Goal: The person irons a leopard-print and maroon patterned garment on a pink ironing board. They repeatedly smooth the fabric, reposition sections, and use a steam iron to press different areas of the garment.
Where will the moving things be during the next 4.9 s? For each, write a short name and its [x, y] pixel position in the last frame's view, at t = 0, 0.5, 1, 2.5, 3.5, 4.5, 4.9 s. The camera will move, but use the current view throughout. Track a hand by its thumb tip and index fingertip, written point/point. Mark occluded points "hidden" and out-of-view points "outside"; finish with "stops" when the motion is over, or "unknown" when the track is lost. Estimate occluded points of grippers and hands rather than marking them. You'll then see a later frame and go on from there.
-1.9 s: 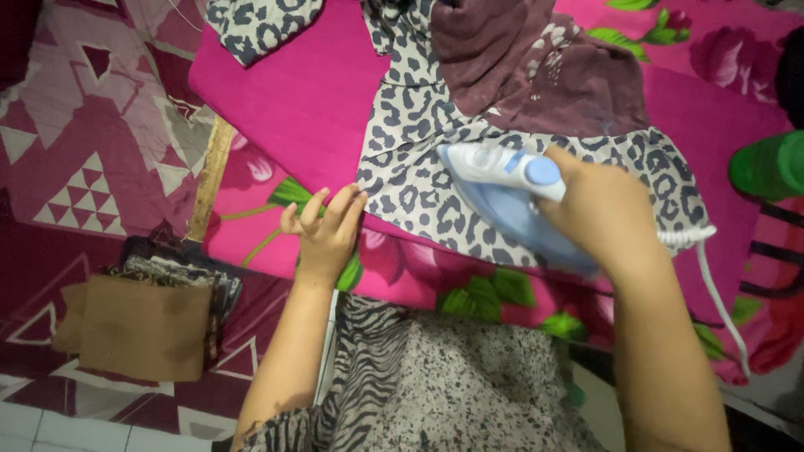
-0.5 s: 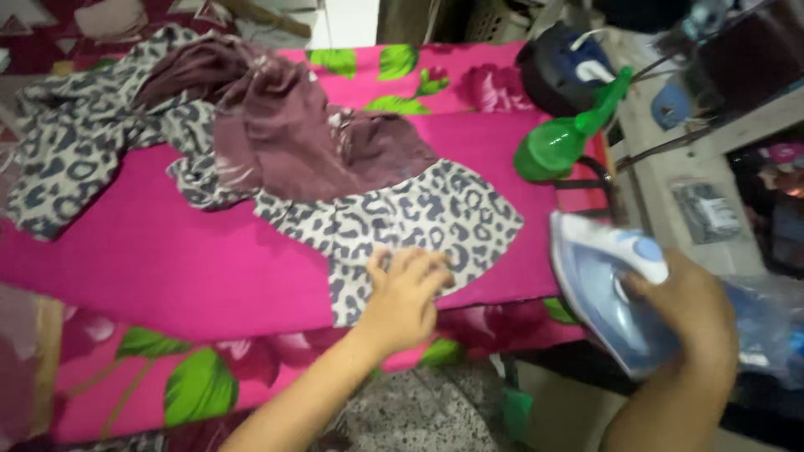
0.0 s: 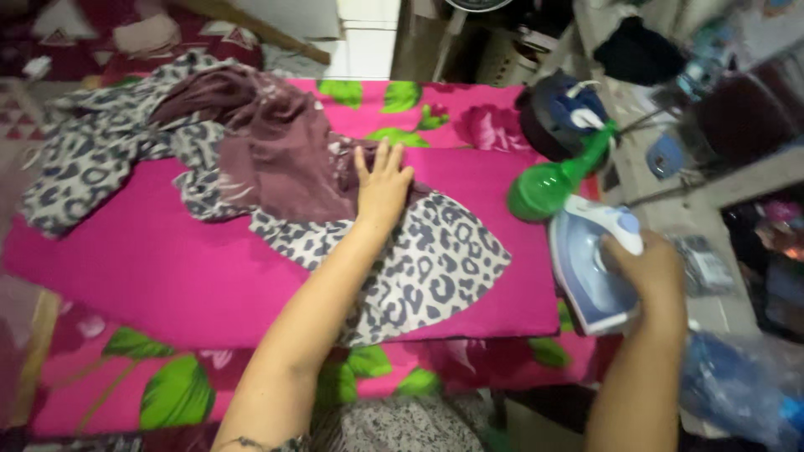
leopard-print and maroon garment: [289, 182] [251, 189] [136, 288] [126, 257] [129, 277] [134, 401] [170, 292]
left hand: [403, 181]/[406, 174] [296, 339]/[308, 328] [91, 362]/[86, 334] [214, 283]/[198, 238] [221, 292]/[176, 232] [47, 354]/[14, 354] outside
right hand: [601, 242]/[624, 235] [367, 153]/[380, 133] [180, 448]/[148, 430] [527, 258]/[526, 245] [562, 257]/[563, 234] [322, 312]/[308, 299] [495, 218]/[501, 213]

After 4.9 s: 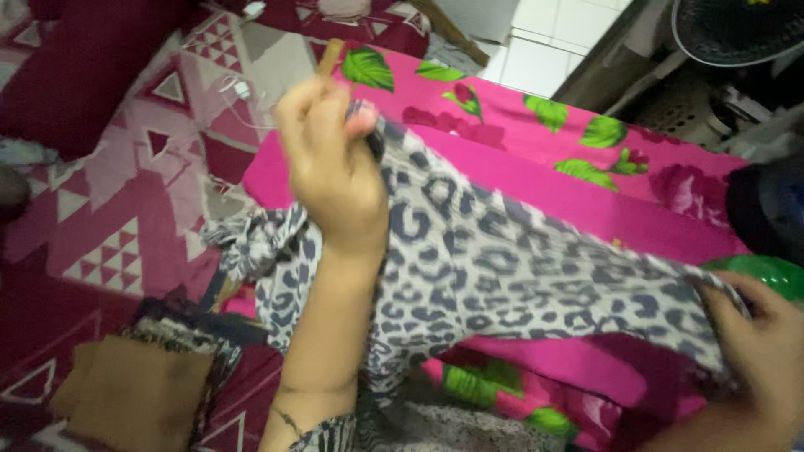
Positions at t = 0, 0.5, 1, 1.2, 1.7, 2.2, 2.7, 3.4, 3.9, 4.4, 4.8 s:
leopard-print and maroon garment: [427, 264] [417, 257] [412, 257] [412, 257] [412, 257] [412, 257] [412, 257] [412, 257] [405, 255] [377, 244] [366, 243]
green spray bottle: [760, 272] [760, 272] [770, 289] outside [633, 409] [477, 348] [600, 400] [756, 234] [769, 235] stops
left hand: [355, 123]/[350, 113] [432, 167]/[428, 142] [584, 325]/[603, 285] [581, 325]/[600, 286] [547, 334]/[570, 306] [393, 361]/[408, 341] [439, 332]/[457, 312] [527, 312]/[538, 276] [491, 307]/[507, 263] [410, 279]/[418, 233] [413, 265]/[417, 231]
right hand: [703, 291]/[707, 286] [663, 285]/[685, 274] [775, 272]/outside outside [650, 356]/[624, 343] [465, 301]/[450, 292] [599, 342]/[586, 327] [797, 203]/outside [699, 314]/[709, 329] [652, 257]/[665, 264] [613, 316]/[621, 300]

